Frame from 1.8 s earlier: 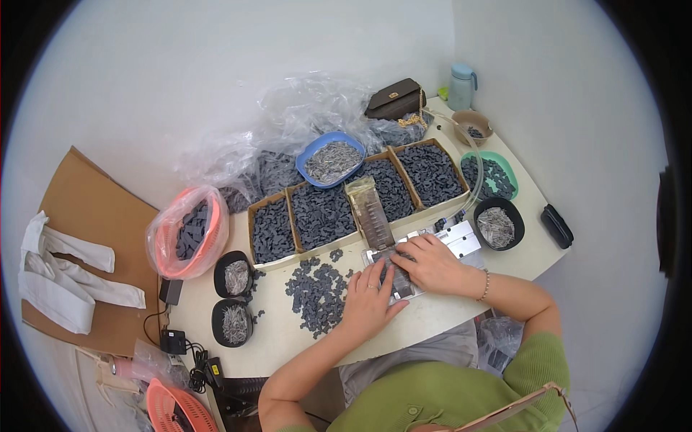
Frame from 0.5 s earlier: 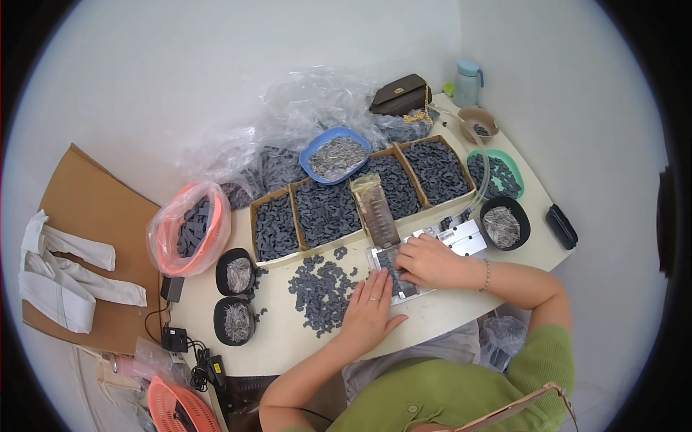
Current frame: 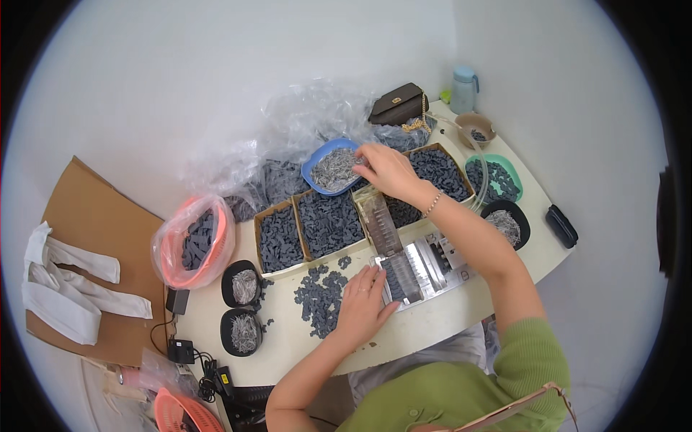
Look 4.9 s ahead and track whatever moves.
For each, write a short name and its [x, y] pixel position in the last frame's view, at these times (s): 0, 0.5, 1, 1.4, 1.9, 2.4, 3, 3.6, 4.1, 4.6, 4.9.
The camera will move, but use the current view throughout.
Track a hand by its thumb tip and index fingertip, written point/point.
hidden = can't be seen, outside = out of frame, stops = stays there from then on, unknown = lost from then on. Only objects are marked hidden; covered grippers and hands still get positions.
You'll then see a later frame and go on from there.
hinged brown jig lid with taped end: [377, 220] [401, 275] [401, 276] [379, 220] stops
dark gray linked strip: [391, 281] [392, 278] [393, 276] [394, 274] [304, 239] hidden hidden hidden hidden hidden hidden
left hand: [395, 302]/[385, 273] [373, 316]/[371, 298] [374, 308]/[374, 295] [397, 302]/[395, 292] [286, 236]/[283, 233] [287, 244]/[285, 240] [395, 311]/[401, 298] [340, 253]/[342, 249] [336, 230]/[334, 228] [396, 303]/[398, 293] [393, 304]/[393, 289]
right hand: [356, 170]/[361, 161] [421, 321]/[411, 312] [418, 316]/[409, 310] [382, 210]/[377, 188] [434, 190]/[435, 185] [441, 186]/[437, 180] [419, 272]/[416, 267] [414, 306]/[403, 297] [412, 306]/[407, 300] [395, 186]/[393, 185] [395, 228]/[394, 224]

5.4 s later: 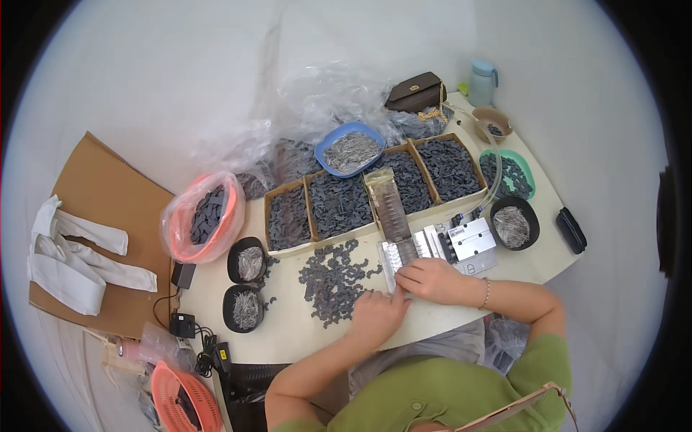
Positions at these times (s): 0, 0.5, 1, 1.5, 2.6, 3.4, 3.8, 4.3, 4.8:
left hand: [398, 300]/[396, 289] [357, 278]/[358, 272] [374, 279]/[373, 276] [389, 263]/[388, 258] [377, 277]/[371, 274] [389, 265]/[396, 255] [380, 264]/[387, 252] [383, 281]/[393, 269] [392, 284]/[399, 267]
right hand: [412, 286]/[400, 278] [374, 265]/[371, 262] [408, 281]/[402, 274] [408, 290]/[400, 274] [374, 260]/[368, 256] [443, 249]/[429, 237] [424, 262]/[415, 252] [407, 260]/[399, 255] [410, 253]/[408, 249]

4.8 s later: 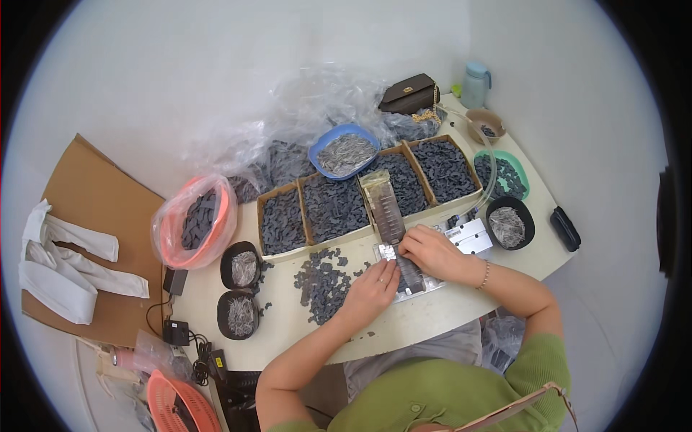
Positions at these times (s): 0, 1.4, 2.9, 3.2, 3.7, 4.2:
left hand: [389, 286]/[396, 269] [385, 266]/[390, 257] [243, 303]/[240, 304] [389, 287]/[387, 282] [404, 295]/[408, 282] [403, 295]/[394, 259]
right hand: [406, 255]/[404, 251] [505, 167]/[502, 164] [511, 232]/[512, 226] [514, 231]/[518, 227] [470, 252]/[462, 244] [423, 289]/[414, 280]

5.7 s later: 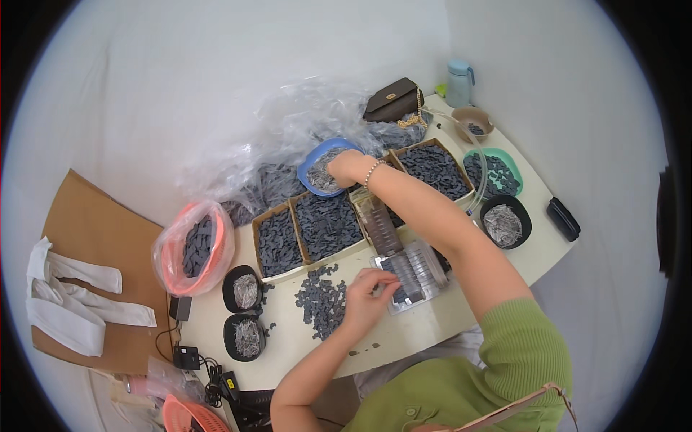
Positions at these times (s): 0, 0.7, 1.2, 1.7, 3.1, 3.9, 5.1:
left hand: [391, 283]/[389, 277] [403, 293]/[407, 284] [395, 293]/[386, 266] [410, 295]/[391, 263] [403, 311]/[402, 278] [396, 308]/[392, 273] [399, 302]/[388, 272]
right hand: [341, 183]/[343, 176] [392, 256]/[391, 248] [407, 272]/[399, 260] [420, 276]/[410, 266] [424, 276]/[406, 263] [421, 274]/[404, 264] [409, 277]/[410, 270]

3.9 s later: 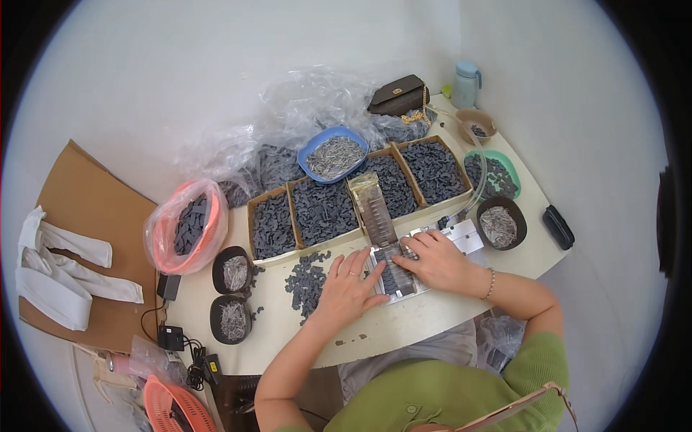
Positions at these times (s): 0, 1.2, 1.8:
left hand: [386, 300]/[385, 264] [390, 294]/[382, 263] [372, 281]/[361, 253]
right hand: [414, 268]/[398, 257] [402, 271]/[403, 263] [357, 169]/[362, 159]

